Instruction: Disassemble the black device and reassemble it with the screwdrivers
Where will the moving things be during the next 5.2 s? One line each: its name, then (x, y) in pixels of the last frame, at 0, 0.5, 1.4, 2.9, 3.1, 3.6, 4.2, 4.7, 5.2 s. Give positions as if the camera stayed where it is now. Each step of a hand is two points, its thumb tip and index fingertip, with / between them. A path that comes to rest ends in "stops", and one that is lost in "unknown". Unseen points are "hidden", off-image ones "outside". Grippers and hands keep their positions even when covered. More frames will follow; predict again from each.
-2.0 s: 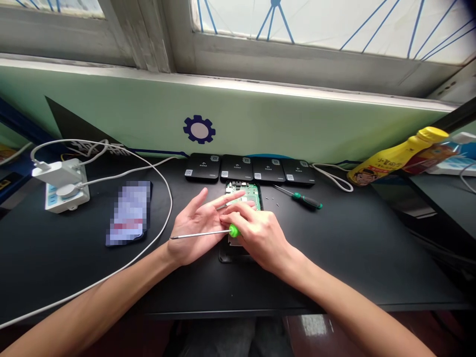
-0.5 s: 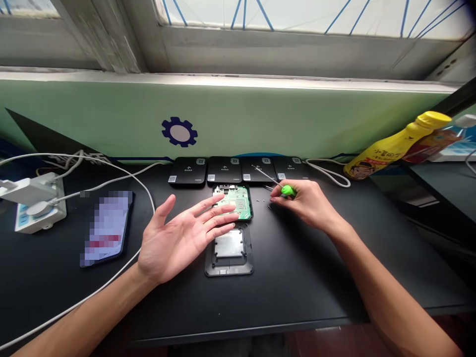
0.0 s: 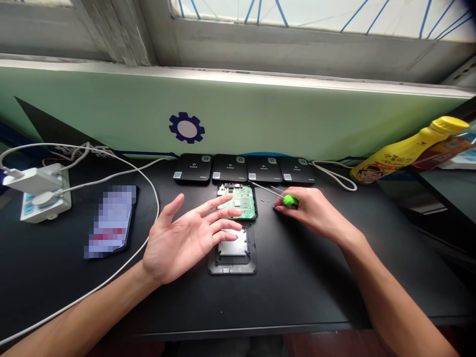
bright green screwdriver: (286, 198) (284, 198) (281, 205) (271, 199) (274, 198) (280, 196) (275, 197) (275, 195) (280, 194)
left hand: (188, 192)/(231, 195) (189, 192)/(233, 199) (189, 193)/(228, 201) (193, 195)/(230, 207) (194, 197)/(230, 207) (195, 198)/(230, 210) (192, 197)/(228, 207) (192, 197)/(227, 206) (191, 194)/(225, 204)
right hand: (278, 208)/(279, 209) (275, 206)/(278, 208) (274, 214)/(275, 216) (268, 203)/(264, 205) (270, 199)/(266, 201) (276, 201)/(273, 203) stops

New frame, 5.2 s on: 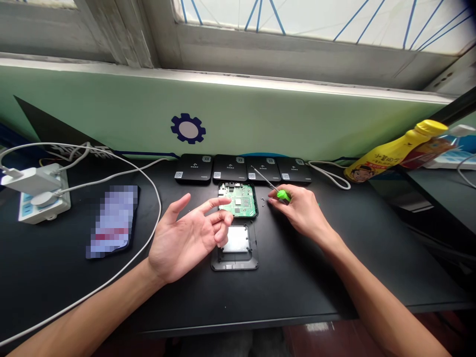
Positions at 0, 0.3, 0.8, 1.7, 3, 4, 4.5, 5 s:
bright green screwdriver: (279, 192) (276, 194) (277, 195) (275, 195) (281, 191) (256, 228) stops
left hand: (195, 192)/(228, 201) (195, 192)/(227, 202) (194, 191)/(227, 202) (225, 219)/(225, 210) (236, 253)/(236, 230) (235, 253)/(235, 230) (234, 253)/(235, 230) (231, 251)/(233, 229)
right hand: (272, 199)/(271, 199) (271, 201)/(269, 200) (273, 200)/(268, 199) (271, 201)/(267, 199) (270, 193)/(270, 194) (247, 233)/(242, 228) stops

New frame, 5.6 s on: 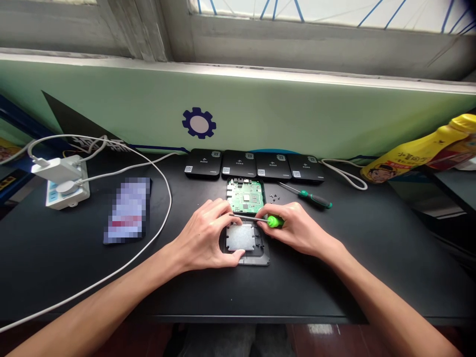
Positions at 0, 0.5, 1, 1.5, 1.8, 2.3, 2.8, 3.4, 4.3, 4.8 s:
bright green screwdriver: (269, 221) (266, 233) (271, 241) (280, 237) (284, 234) (283, 232) (273, 224) (264, 228) (259, 229) (259, 230)
silver metal plate: (241, 237) (241, 235) (244, 235) (250, 229) (251, 229) (251, 231) (250, 233) (249, 235) stops
left hand: (239, 248)/(241, 226) (240, 245)/(242, 223) (242, 247)/(248, 223) (244, 243)/(245, 214) (244, 244)/(249, 213) (245, 245)/(247, 218) (242, 244)/(246, 220) (242, 243)/(249, 223) (240, 253)/(243, 222) (238, 263)/(246, 223)
right hand: (260, 225)/(259, 224) (251, 253)/(246, 221) (258, 247)/(254, 227) (263, 243)/(261, 220) (266, 243)/(262, 218) (265, 246)/(261, 220) (258, 249)/(254, 217) (254, 247)/(250, 223) (252, 248)/(246, 227) (252, 249)/(247, 228)

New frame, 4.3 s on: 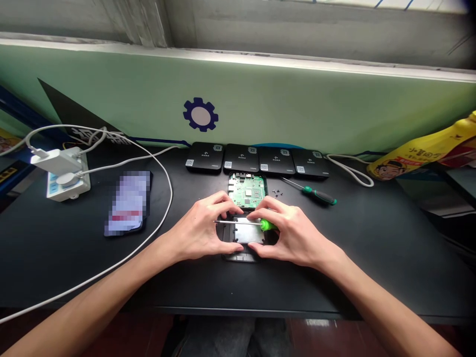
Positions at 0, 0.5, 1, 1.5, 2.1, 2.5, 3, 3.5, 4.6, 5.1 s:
bright green screwdriver: (261, 224) (261, 226) (261, 224) (261, 225) (268, 217) (277, 213) (276, 218) (273, 228) stops
left hand: (242, 248)/(245, 217) (240, 258)/(249, 218) (241, 257)/(246, 218) (243, 258)/(246, 219) (243, 256)/(245, 218) (242, 257)/(239, 219) (240, 255)/(236, 221) (239, 260)/(234, 227) (237, 255)/(233, 222) (238, 251)/(234, 220)
right hand: (253, 243)/(248, 222) (254, 244)/(248, 223) (254, 243)/(249, 223) (251, 242)/(247, 222) (256, 230)/(251, 213) (263, 227)/(263, 221) (266, 250)/(262, 219) (270, 253)/(265, 227) (268, 247)/(262, 223) (265, 245)/(253, 219)

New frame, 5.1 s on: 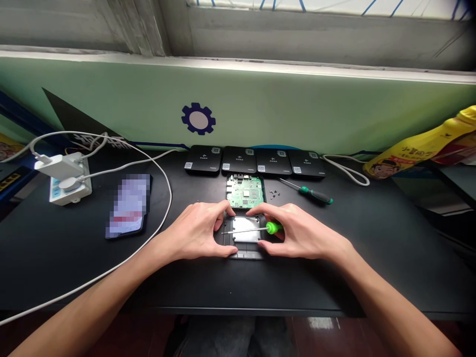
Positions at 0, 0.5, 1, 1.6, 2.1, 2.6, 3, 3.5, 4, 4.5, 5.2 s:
bright green screwdriver: (269, 228) (259, 225) (258, 227) (273, 219) (295, 203) (312, 227) (305, 219) (288, 209) (293, 203) (301, 200) (305, 199)
silver metal plate: (246, 229) (246, 231) (247, 231) (255, 222) (276, 207) (292, 226) (286, 221) (270, 212) (275, 205) (282, 202) (284, 200)
left hand: (236, 251)/(232, 221) (236, 252)/(233, 220) (235, 253)/(233, 221) (237, 254)/(234, 221) (235, 255)/(232, 221) (238, 235)/(232, 215) (234, 220)/(231, 215) (239, 233)/(241, 210) (234, 218)/(235, 219) stops
right hand: (263, 245)/(251, 220) (250, 244)/(246, 222) (251, 245)/(247, 224) (261, 235)/(257, 214) (276, 220)/(278, 200) (294, 237)/(295, 220) (287, 231)/(288, 214) (272, 223)/(272, 203) (276, 217)/(278, 199) (280, 213)/(283, 196) (281, 211)/(285, 198)

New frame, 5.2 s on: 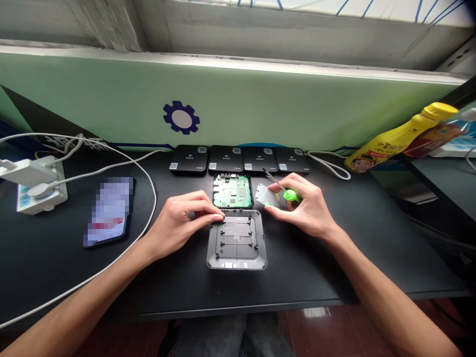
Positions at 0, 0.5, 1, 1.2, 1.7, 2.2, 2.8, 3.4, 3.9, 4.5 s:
bright green screwdriver: (288, 194) (286, 195) (275, 209) (273, 215) (247, 223) (299, 183) (297, 181) (245, 225) stops
silver metal plate: (269, 196) (267, 199) (255, 214) (251, 219) (234, 232) (272, 187) (273, 184) (231, 233) stops
left hand: (221, 216)/(223, 219) (220, 219)/(221, 224) (219, 217)/(219, 221) (219, 216)/(219, 221) (218, 218)/(219, 221) (219, 217)/(220, 220) (213, 204)/(215, 204) (216, 214)/(218, 211) (218, 221)/(220, 221) (218, 219)/(221, 220)
right hand: (266, 208)/(270, 194) (265, 210)/(269, 195) (257, 225)/(257, 205) (254, 233)/(252, 211) (238, 244)/(235, 225) (270, 199)/(272, 184) (276, 193)/(274, 185) (237, 246)/(234, 225) (238, 244)/(232, 224) (237, 242)/(231, 223)

